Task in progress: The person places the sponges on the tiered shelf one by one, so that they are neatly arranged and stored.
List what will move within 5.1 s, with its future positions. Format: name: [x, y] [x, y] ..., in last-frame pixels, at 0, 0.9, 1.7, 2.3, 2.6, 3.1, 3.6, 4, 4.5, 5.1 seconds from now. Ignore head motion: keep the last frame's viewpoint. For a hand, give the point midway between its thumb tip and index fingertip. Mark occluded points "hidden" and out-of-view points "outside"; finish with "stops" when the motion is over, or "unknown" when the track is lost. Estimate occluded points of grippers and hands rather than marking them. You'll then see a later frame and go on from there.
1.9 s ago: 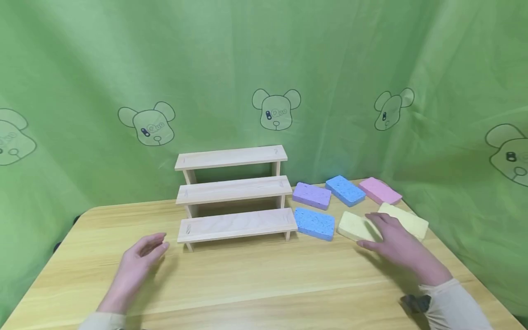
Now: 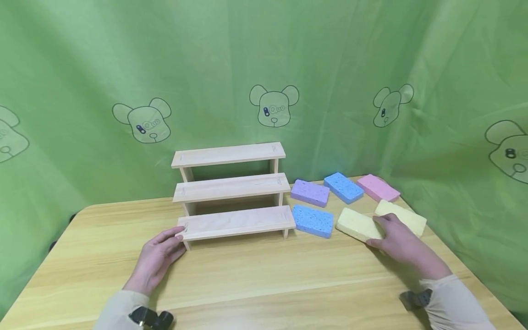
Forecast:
yellow sponge: [359, 225] [357, 215] [344, 202] [337, 194] [330, 188] [322, 181] [317, 175] [312, 171] [306, 168] [296, 162]
right hand: [382, 228] [381, 218] [365, 203] [358, 197] [353, 191] [345, 182] [340, 176] [334, 170] [330, 168] [319, 161]

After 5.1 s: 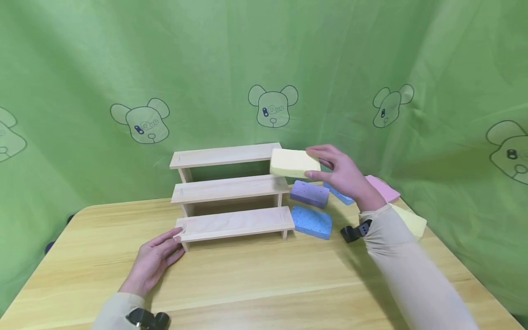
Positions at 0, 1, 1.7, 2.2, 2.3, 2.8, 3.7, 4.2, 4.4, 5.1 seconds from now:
yellow sponge: [295, 163] [268, 157] [245, 154] [235, 152] [234, 152] [224, 150] [213, 150] stops
right hand: [318, 162] [290, 155] [269, 151] [258, 149] [258, 150] [247, 148] [235, 147] [234, 150] [236, 149] [256, 145]

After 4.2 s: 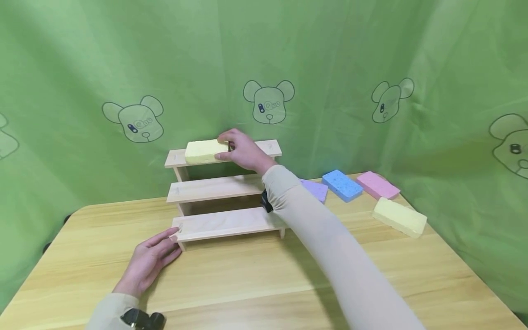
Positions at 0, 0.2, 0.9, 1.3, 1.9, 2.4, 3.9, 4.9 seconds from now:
right hand: [230, 148] [231, 147] [252, 143] [264, 151] [285, 162] [302, 179] [332, 211] [332, 218]

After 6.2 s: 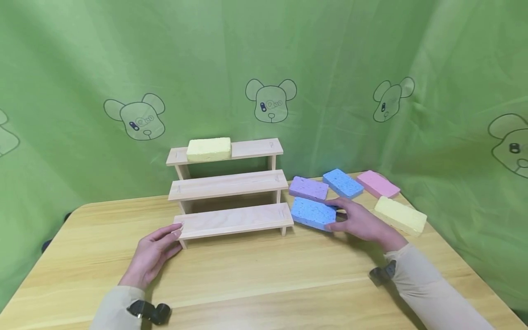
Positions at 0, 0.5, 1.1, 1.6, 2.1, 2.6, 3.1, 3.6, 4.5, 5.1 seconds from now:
blue sponge: [314, 214] [318, 208] [322, 200] [321, 190] [319, 184] [320, 183] [318, 180] [311, 173] [301, 166] [292, 162]
right hand: [337, 213] [342, 206] [347, 199] [348, 191] [346, 186] [347, 184] [345, 181] [339, 174] [328, 164] [321, 160]

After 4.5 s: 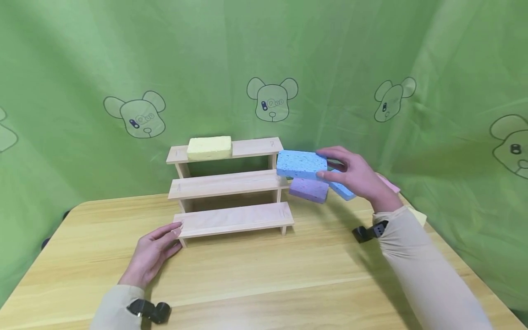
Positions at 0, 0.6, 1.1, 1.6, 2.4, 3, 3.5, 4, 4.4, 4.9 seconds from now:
blue sponge: [302, 165] [293, 161] [286, 155] [277, 151] [266, 143] [262, 142] stops
right hand: [329, 163] [322, 159] [314, 153] [305, 149] [293, 140] [288, 139] [287, 139] [286, 140] [288, 139] [300, 140]

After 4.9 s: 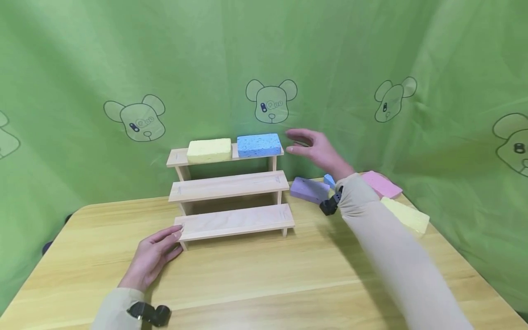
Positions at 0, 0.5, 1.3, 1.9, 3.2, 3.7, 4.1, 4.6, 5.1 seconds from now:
right hand: [299, 141] [313, 149] [330, 164] [335, 172] [333, 187] [331, 190] [331, 196] [334, 191] [340, 192]

